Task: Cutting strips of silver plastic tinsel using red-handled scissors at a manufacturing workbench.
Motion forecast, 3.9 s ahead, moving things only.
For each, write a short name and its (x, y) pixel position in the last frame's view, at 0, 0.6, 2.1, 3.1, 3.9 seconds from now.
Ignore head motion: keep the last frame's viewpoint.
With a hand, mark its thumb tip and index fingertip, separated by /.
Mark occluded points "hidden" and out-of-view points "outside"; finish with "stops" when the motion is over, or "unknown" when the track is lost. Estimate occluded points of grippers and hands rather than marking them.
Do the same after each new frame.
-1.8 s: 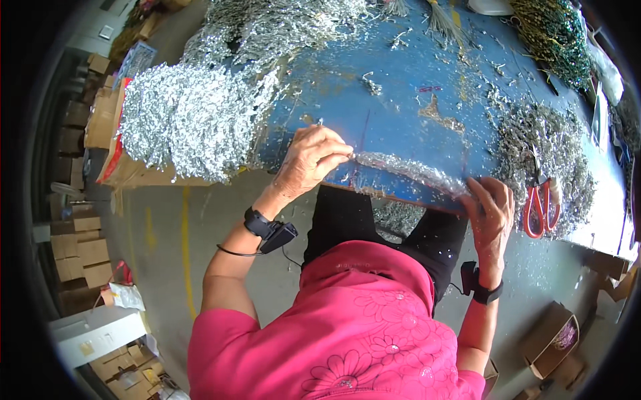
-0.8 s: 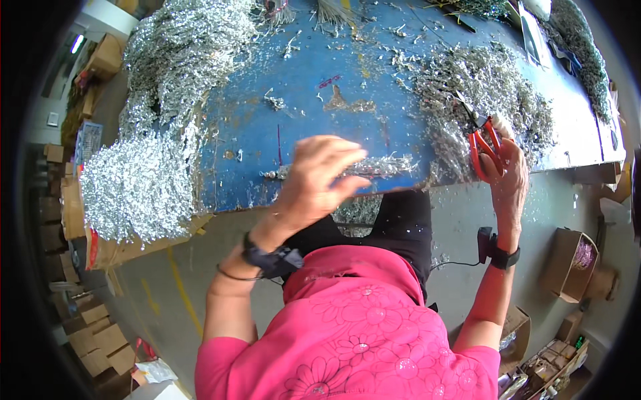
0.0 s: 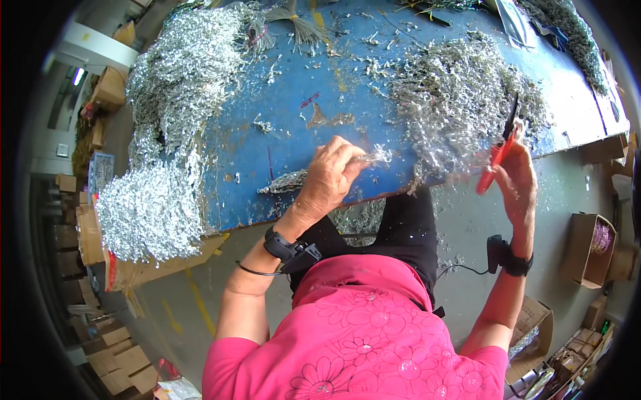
red-handled scissors: (502, 147) (522, 143) (419, 225) (422, 228) (423, 214)
tied bundle of silver tinsel strips: (322, 173) (326, 166) (353, 205) (344, 215) (339, 212)
left hand: (365, 166)/(361, 156) (360, 152)/(360, 150) (389, 179)/(399, 188) (394, 198)/(399, 204) (391, 189)/(385, 201)
right hand: (492, 163)/(500, 140) (505, 162)/(523, 128) (405, 256)/(422, 206) (409, 260)/(425, 213) (417, 231)/(430, 214)

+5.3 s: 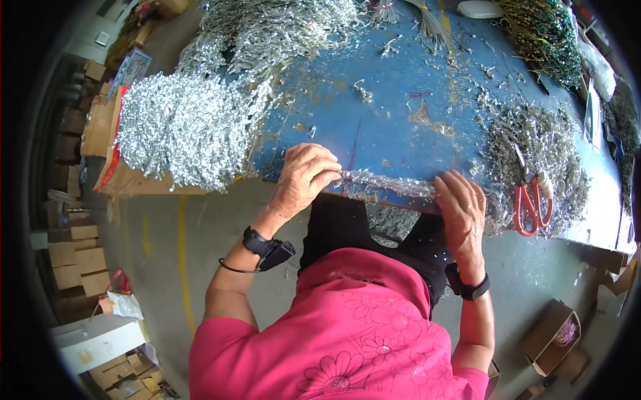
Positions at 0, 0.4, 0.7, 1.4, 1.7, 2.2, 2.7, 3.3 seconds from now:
tied bundle of silver tinsel strips: (393, 185) (400, 182) (400, 183) (398, 186) (398, 181) (385, 178) (384, 177) (377, 178)
left hand: (336, 176)/(336, 169) (333, 174)/(334, 170) (324, 171)/(327, 165) (329, 174)/(330, 172) (327, 168)/(330, 163) (439, 204)/(447, 188) (440, 200)/(447, 190) (432, 199)/(439, 191)
right hand: (440, 201)/(440, 179) (455, 204)/(458, 182) (456, 206)/(466, 183) (454, 204)/(458, 193) (454, 200)/(458, 189) (452, 200)/(456, 189) (469, 222)/(474, 211) (460, 224)/(464, 215)

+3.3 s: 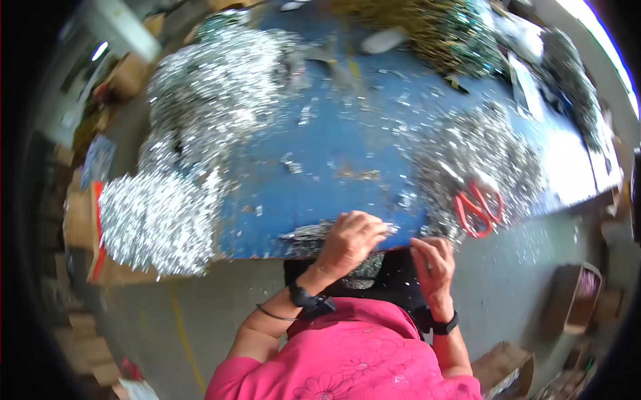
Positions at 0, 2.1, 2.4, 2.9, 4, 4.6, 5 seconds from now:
red-handled scissors: (471, 201) (417, 271) (421, 267) (421, 268) (429, 290) (422, 286) (421, 267)
tied bundle of silver tinsel strips: (329, 233) (335, 231) (334, 230) (335, 231) (337, 245) (335, 246) (335, 223)
left hand: (383, 237)/(386, 229) (389, 235)/(390, 226) (392, 236)/(393, 227) (392, 236)/(393, 226) (390, 256)/(395, 241) (390, 253)/(392, 239) (387, 229)/(389, 221)
right hand: (417, 251)/(417, 242) (407, 276)/(405, 262) (416, 273)/(411, 256) (414, 270)/(410, 255) (414, 290)/(410, 280) (401, 288)/(409, 273) (402, 282)/(417, 267)

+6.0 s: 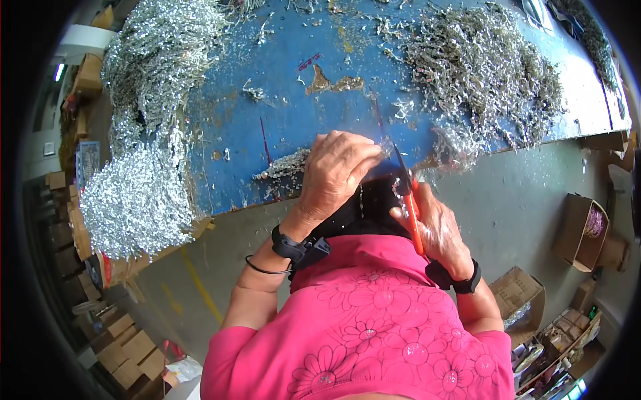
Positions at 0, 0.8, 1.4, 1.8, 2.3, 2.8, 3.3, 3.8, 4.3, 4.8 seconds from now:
red-handled scissors: (410, 198) (411, 204) (405, 202) (406, 202) (414, 208) (408, 202) (436, 201) (468, 158) (464, 110) (467, 123)
left hand: (375, 161)/(376, 151) (373, 155)/(373, 143) (369, 147)/(369, 138) (370, 151)/(372, 140) (370, 152)/(372, 141) (370, 151)/(374, 141) (367, 147)/(368, 140) (365, 139)/(364, 138) (347, 124)/(352, 123) (350, 138)/(352, 136)
right hand: (394, 210)/(412, 193) (393, 218)/(409, 199) (387, 218)/(410, 188) (386, 219)/(408, 189) (394, 231)/(418, 190) (389, 219)/(411, 193) (418, 215)/(432, 205) (455, 177)/(476, 153) (434, 131)/(444, 99) (366, 150)/(374, 142)

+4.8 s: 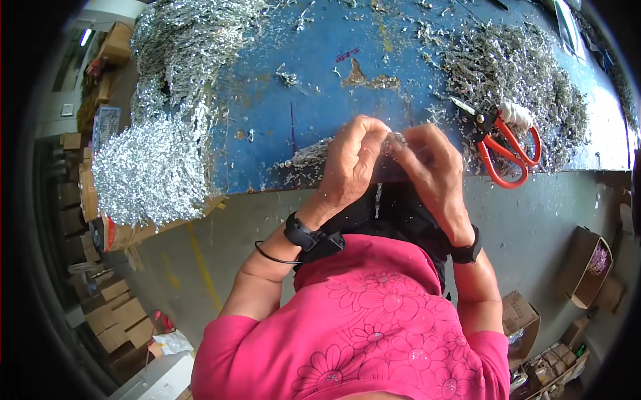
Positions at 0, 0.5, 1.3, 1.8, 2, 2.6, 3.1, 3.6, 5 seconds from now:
red-handled scissors: (496, 138) (496, 138) (496, 138) (496, 138) (496, 138) (496, 138) (495, 135) (501, 136) (418, 202)
left hand: (381, 133)/(382, 133) (384, 136)/(383, 131) (389, 143)/(391, 132) (389, 141)/(391, 134) (390, 141)/(394, 134) (397, 144)/(394, 137) (381, 127)/(383, 134) (383, 123)/(387, 127) (395, 153)/(399, 145)
right hand: (395, 148)/(404, 141) (392, 149)/(403, 137) (404, 133)/(407, 131) (409, 147)/(410, 122) (410, 137)/(410, 124) (414, 137)/(413, 135) (509, 159)/(520, 137) (514, 167)/(526, 154) (403, 238)/(425, 201)

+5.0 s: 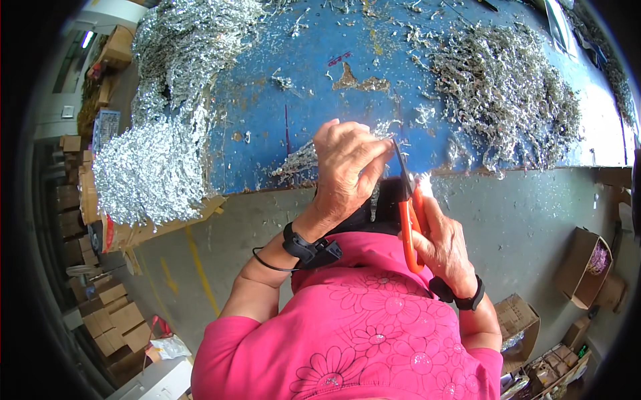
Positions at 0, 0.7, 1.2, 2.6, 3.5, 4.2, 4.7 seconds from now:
red-handled scissors: (410, 203) (420, 218) (417, 209) (422, 212) (409, 208) stops
tied bundle of silver tinsel strips: (319, 156) (322, 151) (321, 158) (319, 158) (342, 174) (357, 180) (362, 180)
left hand: (385, 155)/(388, 147) (375, 134)/(379, 124) (374, 154)/(384, 143) (371, 121)/(370, 120) (380, 141)/(386, 143) (384, 144)/(395, 150) (378, 140)/(393, 147)
right hand: (395, 239)/(416, 203) (395, 247)/(422, 197) (393, 239)/(422, 192) (406, 230)/(415, 208) (388, 233)/(414, 195) (388, 231)/(412, 189) (385, 234)/(412, 188)

